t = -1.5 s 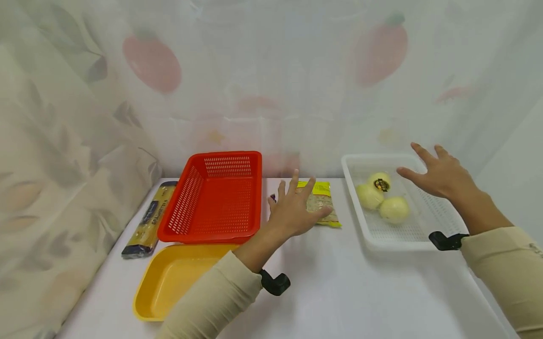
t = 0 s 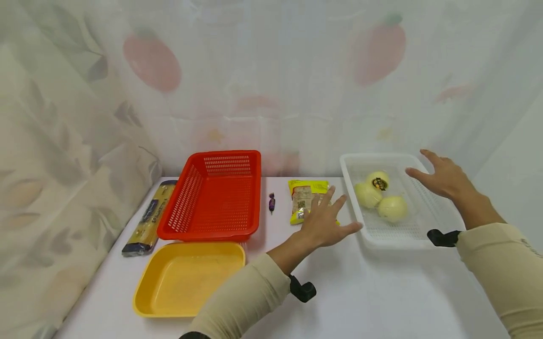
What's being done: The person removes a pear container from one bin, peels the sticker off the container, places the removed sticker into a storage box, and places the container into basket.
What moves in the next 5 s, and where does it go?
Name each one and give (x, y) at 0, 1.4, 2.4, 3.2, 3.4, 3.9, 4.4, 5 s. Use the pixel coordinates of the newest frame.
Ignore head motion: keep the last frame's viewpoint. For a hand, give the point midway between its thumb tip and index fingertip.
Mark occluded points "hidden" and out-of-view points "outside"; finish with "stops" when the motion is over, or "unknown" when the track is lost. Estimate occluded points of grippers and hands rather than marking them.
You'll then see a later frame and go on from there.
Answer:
clear plastic pear container: (381, 196) (381, 196) (381, 196) (384, 194) (384, 192) (394, 188) (402, 185) (402, 181)
left hand: (349, 209) (369, 222) (372, 228) stops
right hand: (413, 160) (411, 176) (401, 192) (400, 192) (400, 191) (415, 184) (422, 182) (427, 180)

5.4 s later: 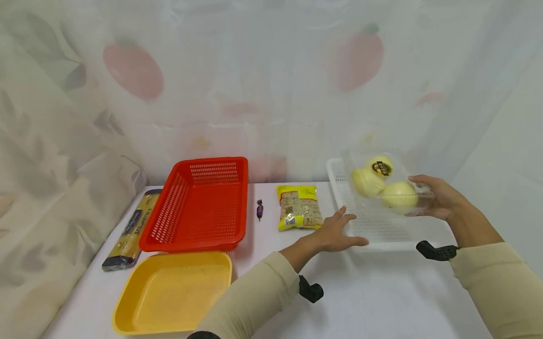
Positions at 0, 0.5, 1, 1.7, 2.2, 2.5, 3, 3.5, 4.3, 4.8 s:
clear plastic pear container: (384, 183) (374, 183) (355, 184) (333, 191) (318, 198) (312, 207) (307, 224) (302, 238) (297, 251) (296, 256)
left hand: (357, 228) (343, 189) (334, 184) (308, 193) (290, 203) (283, 214) (277, 232) (272, 249) (269, 265) (266, 268)
right hand: (410, 180) (402, 178) (379, 180) (360, 190) (342, 206) (340, 218) (332, 234) (328, 251) (320, 264) (317, 267)

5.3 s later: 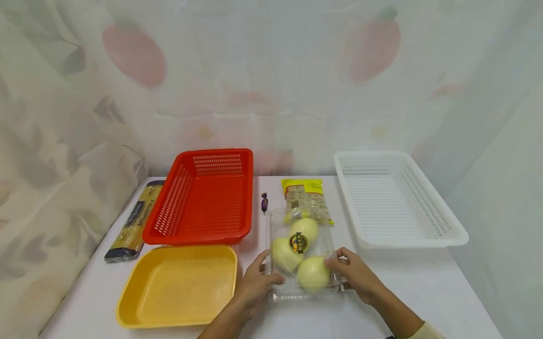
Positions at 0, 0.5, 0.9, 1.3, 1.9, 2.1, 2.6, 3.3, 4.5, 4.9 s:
right hand: (322, 262) (322, 262) (333, 255) (334, 245) (322, 227) (316, 224) (300, 222) (287, 233) (285, 237) (282, 237)

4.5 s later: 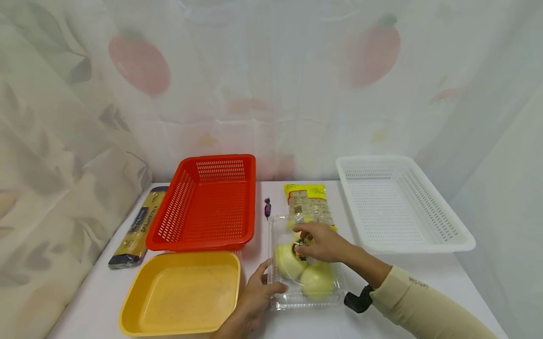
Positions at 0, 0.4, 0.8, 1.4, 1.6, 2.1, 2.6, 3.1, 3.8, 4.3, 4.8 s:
round black and gold sticker: (300, 250) (300, 249) (300, 248) (300, 249) (300, 249) (300, 249) (299, 244) (302, 240) (306, 239) stops
left hand: (274, 274) (274, 274) (274, 274) (274, 274) (274, 274) (274, 274) (273, 275) (272, 275) (272, 275) (266, 271) (251, 264)
right hand: (287, 242) (285, 242) (286, 244) (284, 243) (286, 241) (290, 239) (294, 238) (300, 236) (308, 236) stops

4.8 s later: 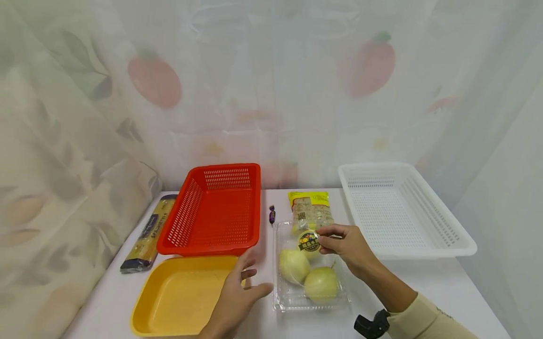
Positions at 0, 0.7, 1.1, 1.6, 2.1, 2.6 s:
left hand: (257, 266) (221, 261) (208, 263) (183, 267) (167, 274) (153, 279)

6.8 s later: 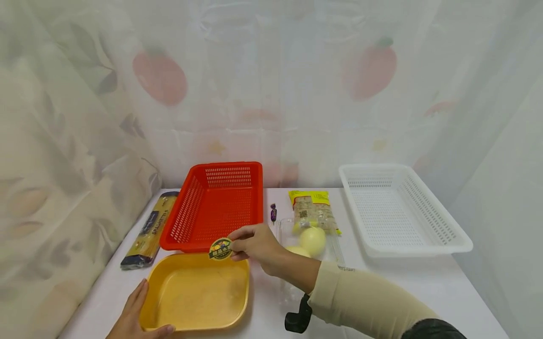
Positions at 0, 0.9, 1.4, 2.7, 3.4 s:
round black and gold sticker: (221, 249) (201, 263) (194, 269) (200, 284) (203, 295)
right hand: (220, 245) (201, 258) (195, 265) (204, 280) (207, 289)

